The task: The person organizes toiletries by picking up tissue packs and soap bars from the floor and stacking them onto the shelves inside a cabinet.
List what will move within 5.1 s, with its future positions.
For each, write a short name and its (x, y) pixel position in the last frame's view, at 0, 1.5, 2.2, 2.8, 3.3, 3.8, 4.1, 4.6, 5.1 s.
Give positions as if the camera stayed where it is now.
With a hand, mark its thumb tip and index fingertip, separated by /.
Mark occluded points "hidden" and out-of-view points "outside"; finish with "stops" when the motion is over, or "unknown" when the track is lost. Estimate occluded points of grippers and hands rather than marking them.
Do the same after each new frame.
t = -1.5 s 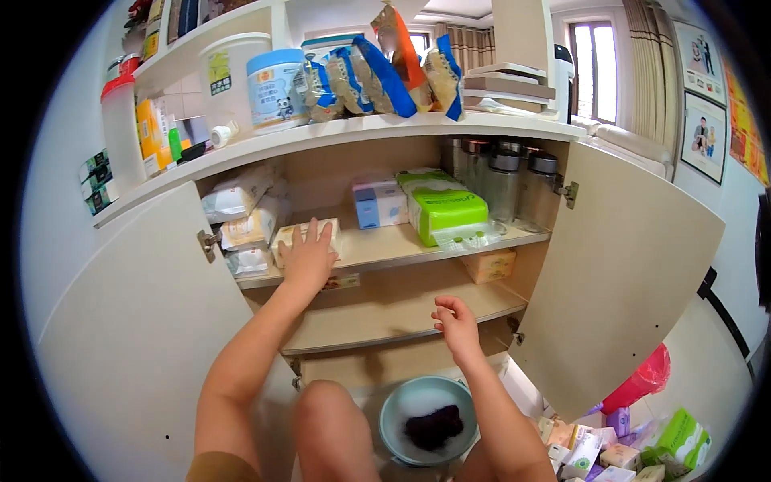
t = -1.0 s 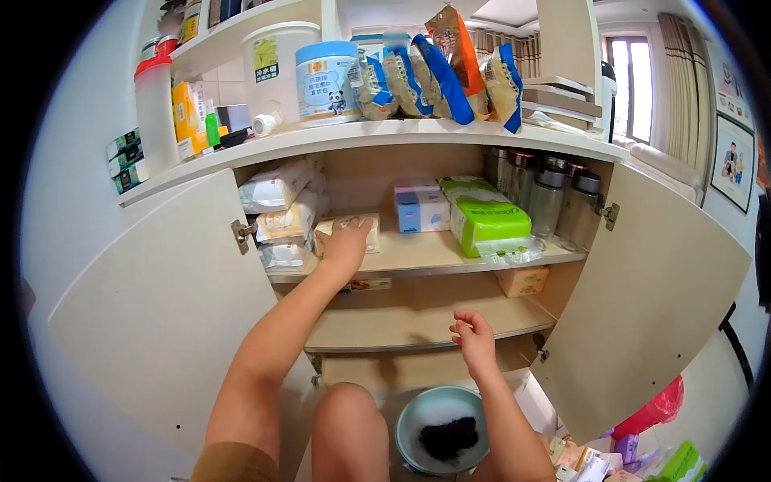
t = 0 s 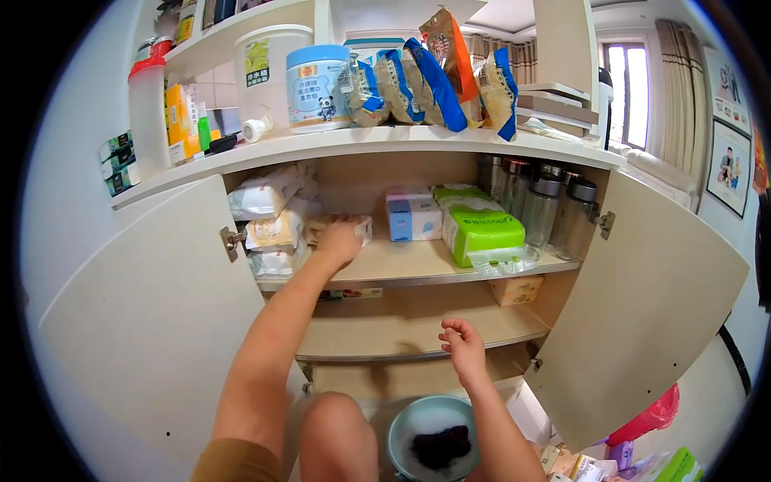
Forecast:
cream tissue pack: (339, 231) (333, 215) (332, 224) stops
left hand: (359, 235)/(354, 218) (344, 227)/(346, 219) (432, 267)/(446, 257) (611, 460)/(621, 453) outside outside stops
right hand: (447, 328)/(444, 320) (436, 330)/(432, 324) (478, 329)/(477, 320) (502, 477)/(503, 470) outside outside outside outside outside

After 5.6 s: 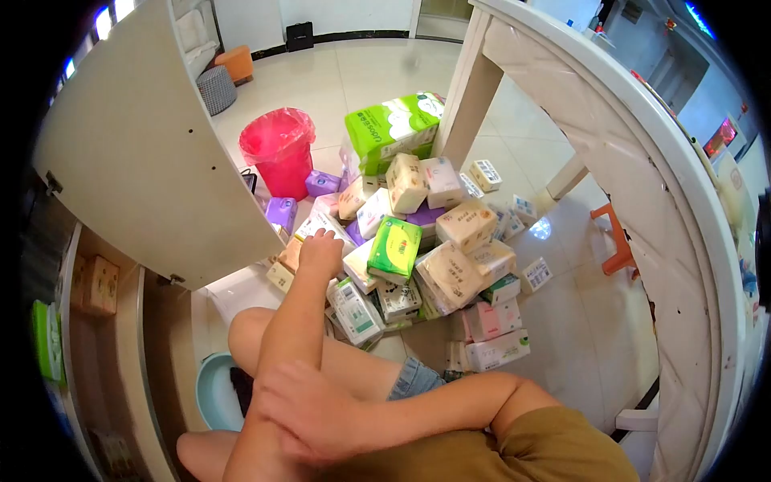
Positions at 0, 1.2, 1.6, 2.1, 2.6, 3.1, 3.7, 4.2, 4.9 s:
cream tissue pack: (406, 183) (406, 183) (406, 183) (403, 175) (353, 198) (183, 269) (90, 432) hidden hidden
left hand: (334, 254)/(336, 247) (338, 251)/(341, 247) (354, 235)/(355, 225) (351, 229)/(347, 222) (327, 198)/(280, 187) (151, 269)/(156, 257) unknown
right hand: (287, 422)/(268, 404) (330, 255)/(327, 237) (392, 190)/(417, 199) (390, 184)/(419, 193) (382, 198)/(379, 195) (202, 240)/(197, 225) (72, 377)/(78, 383) (83, 397)/(88, 403) (82, 397)/(82, 399)

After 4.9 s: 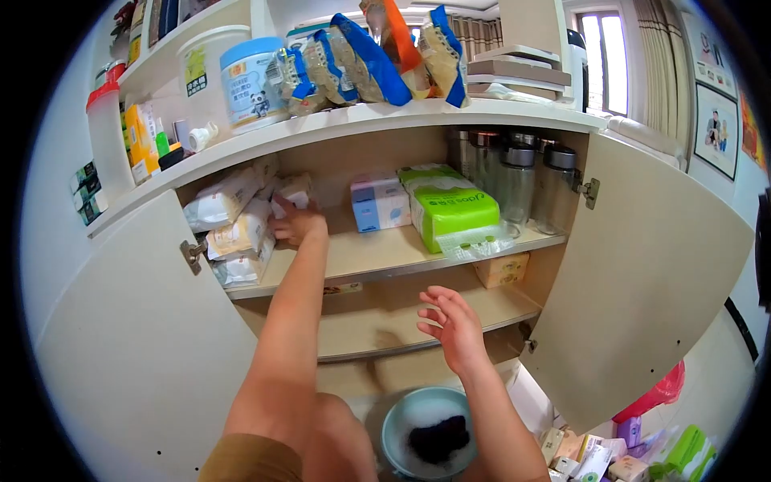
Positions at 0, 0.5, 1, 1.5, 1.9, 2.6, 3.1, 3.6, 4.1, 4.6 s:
cream tissue pack: (629, 469) (629, 469) (629, 469) (629, 469) (629, 469) (629, 469) (628, 468) (628, 466) (631, 441) (577, 371)
left hand: (314, 202)/(277, 197) (304, 206)/(280, 197) (312, 209)/(293, 194) (500, 290)/(482, 253) (637, 392)/(635, 357) (624, 456)/(624, 445) (629, 448)/(624, 436) (609, 435)/(606, 429) (625, 434)/(613, 417) (557, 366)/(549, 353)
right hand: (443, 295)/(433, 288) (442, 300)/(433, 292) (456, 304)/(447, 297) (560, 322)/(571, 292) (614, 452)/(623, 440) (641, 471)/(647, 469) (633, 469)/(645, 473) (633, 472)/(647, 469) (657, 439)/(667, 432) (598, 366)/(600, 354)

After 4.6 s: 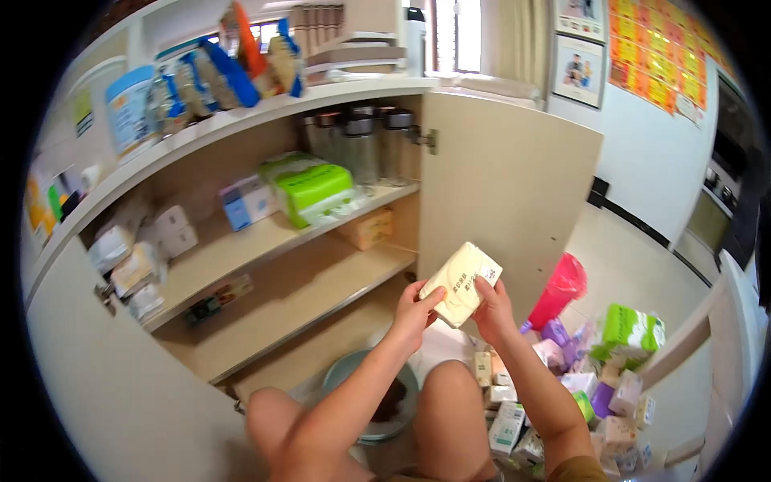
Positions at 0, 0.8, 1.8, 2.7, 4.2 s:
cream tissue pack: (461, 284) (211, 215) (170, 193) (165, 200) (165, 200)
left hand: (441, 286)/(432, 280) (220, 242)/(186, 225) (164, 200)/(153, 185) (349, 234)/(338, 204) (515, 321)/(507, 308)
right hand: (479, 275)/(479, 267) (298, 266)/(296, 256) unknown

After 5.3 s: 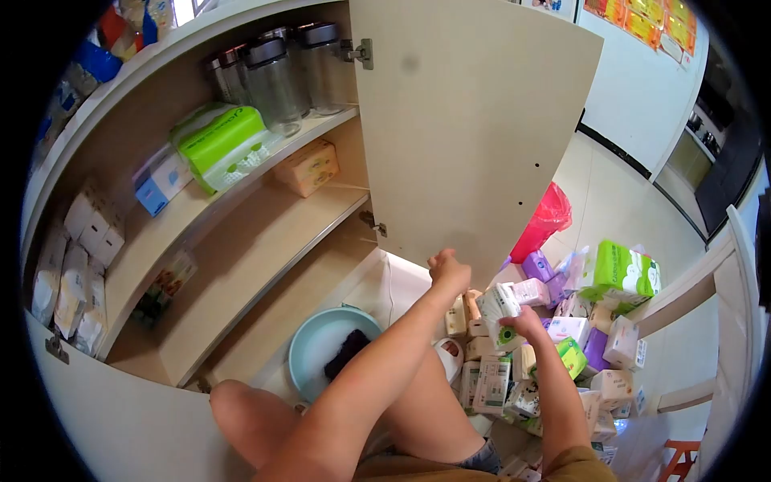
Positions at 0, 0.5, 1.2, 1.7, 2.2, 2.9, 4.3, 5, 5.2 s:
white tissue pack with green flower: (501, 316) (430, 272) (277, 242) (275, 232) (272, 218) (267, 190) (257, 196) stops
left hand: (462, 267)/(450, 249) (436, 253)/(410, 241) (266, 240)/(270, 245) (273, 240)/(239, 259) (270, 244)/(261, 218) (250, 204)/(245, 185) (428, 226)/(416, 200) (537, 313)/(534, 299) (539, 316)/(537, 306)
right hand: (502, 319)/(509, 312) (438, 277)/(437, 270) (280, 257)/(293, 249) (285, 269)/(291, 252) (295, 266)/(295, 251) (294, 267)/(294, 255) (438, 232)/(440, 215) (568, 356)/(592, 349) (564, 354)/(579, 352)

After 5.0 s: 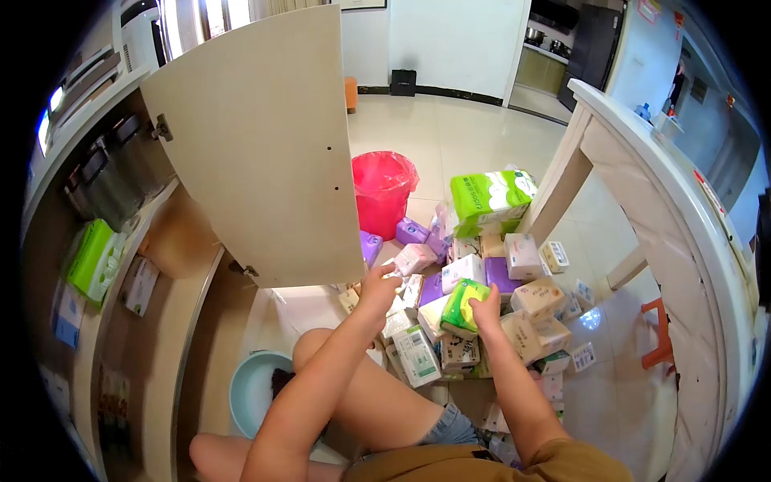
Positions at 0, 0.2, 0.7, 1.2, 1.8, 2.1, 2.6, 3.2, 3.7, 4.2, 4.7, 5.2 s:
small green and yellow tissue pack: (467, 307) (465, 307) (460, 303) (427, 282) (305, 262) (218, 300) (160, 349) (174, 354) (174, 366) (159, 370) (156, 371) (154, 363)
left hand: (400, 275)/(395, 265) (402, 277)/(400, 270) (396, 277)/(392, 269) (394, 261)/(379, 262) (281, 253)/(284, 251) (196, 298)/(203, 295) (141, 355)/(150, 346) (153, 361)/(165, 356) (161, 377)/(168, 374) (153, 382)/(158, 382) (161, 372)/(144, 388) (172, 367)/(141, 365)
right hand: (471, 297)/(492, 278) (468, 296)/(484, 286) (468, 296)/(484, 290) (435, 271)/(446, 253) (320, 254)/(315, 237) (225, 293)/(225, 277) (163, 347)/(167, 327) (177, 345)/(184, 338) (179, 347)/(186, 332) (182, 349)/(187, 338) (185, 352)/(187, 342) (187, 358)/(188, 349)

